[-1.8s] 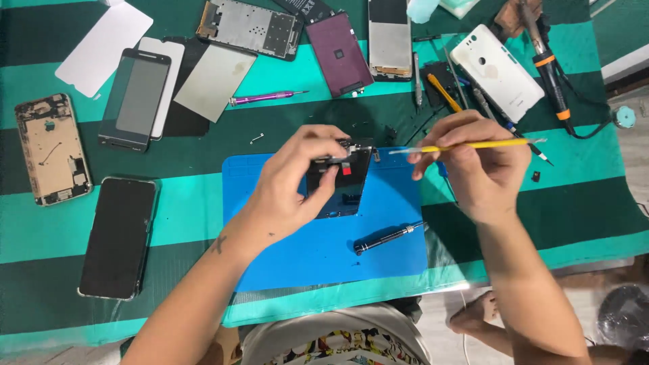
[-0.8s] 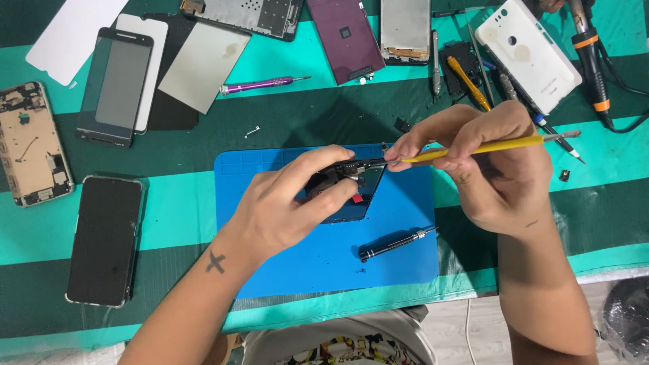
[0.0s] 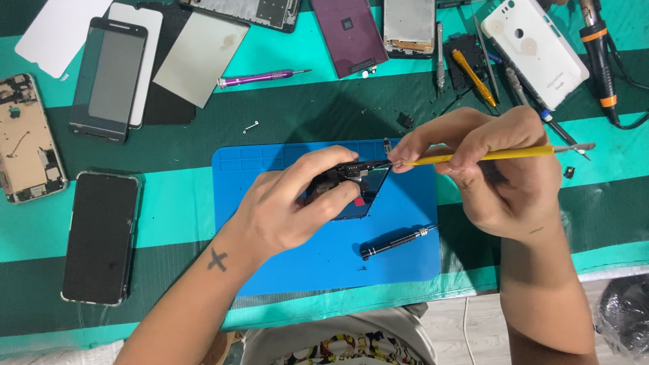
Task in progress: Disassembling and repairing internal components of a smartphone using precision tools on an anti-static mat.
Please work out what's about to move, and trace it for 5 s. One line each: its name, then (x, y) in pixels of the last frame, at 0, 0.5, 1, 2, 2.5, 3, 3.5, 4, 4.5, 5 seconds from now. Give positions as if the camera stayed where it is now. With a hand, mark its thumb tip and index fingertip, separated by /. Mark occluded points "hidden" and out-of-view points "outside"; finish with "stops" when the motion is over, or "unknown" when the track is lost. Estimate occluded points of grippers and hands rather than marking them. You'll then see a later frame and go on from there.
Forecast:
yellow-handled pry tool: (489, 155) (487, 171) (485, 177) (487, 171) (483, 175) (481, 179) (484, 180) (485, 179) (488, 172) (489, 170)
left hand: (344, 195)/(356, 187) (342, 198)/(358, 196) (343, 197)/(357, 195) (343, 198)/(364, 202) (348, 210)/(365, 204) (350, 199)/(358, 190) (352, 202)/(363, 194) (351, 200)/(365, 197) (351, 201)/(368, 196) (350, 198)/(366, 191)
right hand: (456, 166)/(460, 158) (427, 179)/(457, 167) (436, 187)/(458, 174) (431, 181)/(457, 171) (421, 188)/(456, 176) (410, 189)/(452, 176) (413, 187)/(453, 176) (416, 186)/(453, 177) (419, 185)/(459, 172) (412, 184)/(464, 168)

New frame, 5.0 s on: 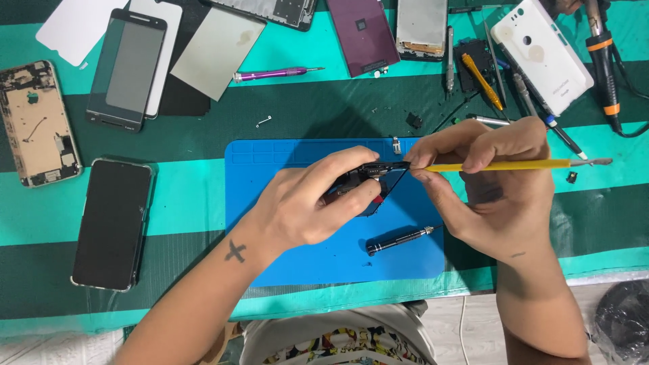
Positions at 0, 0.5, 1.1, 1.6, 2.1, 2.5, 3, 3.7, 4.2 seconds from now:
black phone screen assembly: (366, 185) (363, 187) (361, 187) (360, 188) (359, 191) (360, 195) (360, 197) (357, 199) (352, 202)
yellow-handled pry tool: (502, 165) (496, 151) (489, 140) (488, 134) (488, 132) (484, 126) (479, 126) (478, 122) (495, 120)
left hand: (362, 193)/(378, 185) (364, 192)/(370, 158) (362, 181)/(366, 149) (361, 180)/(369, 158) (365, 180)/(370, 158) (369, 181)/(373, 159) (371, 181)/(372, 160) (365, 182)/(375, 172) (363, 176)/(373, 164)
right hand: (427, 178)/(478, 163) (419, 165)/(476, 150) (416, 155)/(471, 140) (416, 150)/(470, 135) (419, 151)/(468, 132) (421, 154)/(463, 132) (412, 156)/(455, 130) (412, 154)/(457, 131) (437, 139)/(483, 117)

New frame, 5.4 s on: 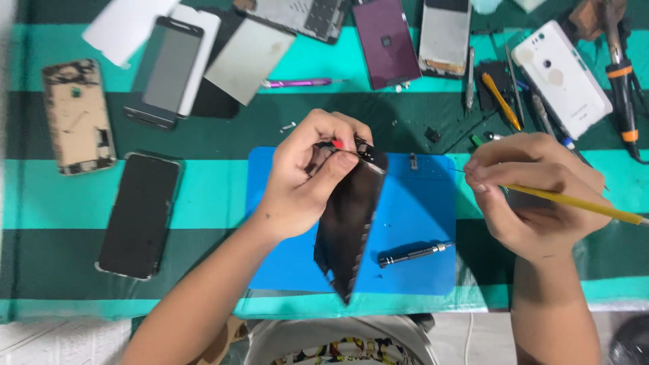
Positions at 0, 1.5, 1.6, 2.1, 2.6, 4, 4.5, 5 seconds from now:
black phone screen assembly: (348, 218) (349, 232) (354, 225) (359, 206) (358, 203) (356, 198) stops
yellow-handled pry tool: (560, 200) (548, 212) (538, 213) (519, 203) (509, 201) (490, 170) (488, 172) (478, 164)
left hand: (351, 151)/(350, 152) (370, 177)/(370, 187) (371, 178)/(377, 179) (377, 190)/(396, 171) (368, 172)/(385, 165) (371, 159)/(370, 157) stops
right hand: (481, 177)/(480, 176) (477, 204)/(470, 197) (468, 207)/(459, 199) (457, 196)/(444, 191) (450, 191)/(436, 189) (425, 173)/(425, 168) (427, 172)/(425, 167) (420, 172)/(417, 164)

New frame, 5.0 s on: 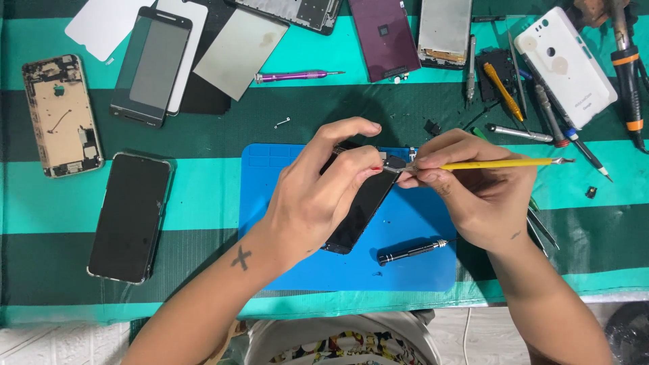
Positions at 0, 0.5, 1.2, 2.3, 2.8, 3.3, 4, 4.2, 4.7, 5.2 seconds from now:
black phone screen assembly: (356, 200) (353, 198) (350, 205) (331, 259) (314, 231) (306, 229) stops
yellow-handled pry tool: (485, 164) (475, 163) (469, 164) (436, 287) (376, 279) (366, 268) (362, 256) stops
left hand: (371, 163)/(374, 158) (365, 160)/(374, 153) (362, 152)/(371, 152) (397, 247)/(407, 235) (349, 265)/(356, 200) (334, 261)/(327, 218) stops
right hand: (423, 173)/(420, 164) (414, 171)/(415, 166) (407, 168)/(408, 163) (446, 286)/(409, 259) (373, 292)/(375, 260) (367, 289)/(364, 262) (367, 280)/(364, 255) stops

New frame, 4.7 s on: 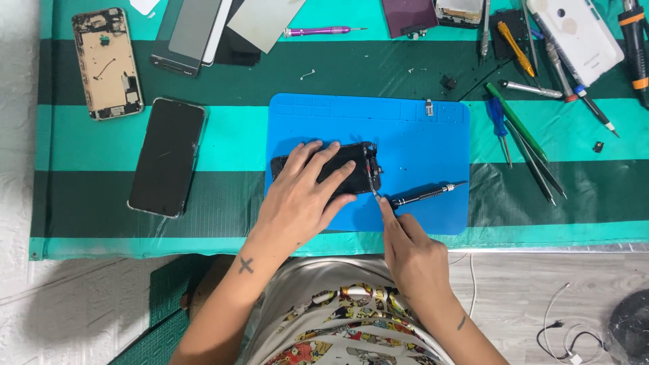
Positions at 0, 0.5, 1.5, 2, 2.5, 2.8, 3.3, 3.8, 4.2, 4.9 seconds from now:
black phone screen assembly: (326, 172) (327, 172) (323, 170) (323, 170) (323, 170) (322, 176) (315, 187) stops
yellow-handled pry tool: (380, 202) (380, 201) (380, 196) (381, 198) (445, 200) (444, 154) (394, 164) (408, 175) stops
right hand: (386, 225)/(382, 199) (389, 225)/(383, 199) (391, 225)/(387, 197) (390, 224)/(387, 196) (447, 213)/(444, 191) (452, 166)/(444, 149) (402, 172)/(397, 160) (397, 190)/(387, 170) (399, 186)/(383, 168) (395, 189)/(382, 173)

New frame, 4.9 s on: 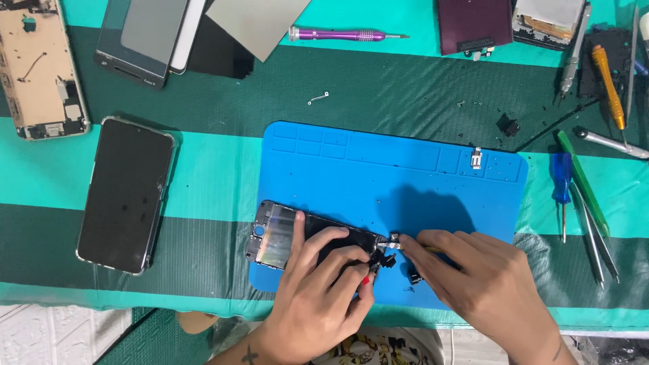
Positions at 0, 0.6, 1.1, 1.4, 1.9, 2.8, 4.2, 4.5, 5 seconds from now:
yellow-handled pry tool: (430, 248) (426, 253) (402, 251) (400, 255) (406, 257) (450, 283) (444, 277) stops
left hand: (368, 275)/(358, 285) (369, 275)/(357, 288) (367, 273)/(357, 287) (368, 274)/(357, 286) (379, 280)/(373, 271) (379, 272)/(368, 265) (375, 260)/(369, 256) stops
right hand: (415, 259)/(402, 241) (412, 261)/(400, 242) (411, 263)/(399, 246) (407, 267)/(399, 250) (410, 271)/(406, 254) (423, 290)/(422, 271) (417, 284)/(412, 271) stops

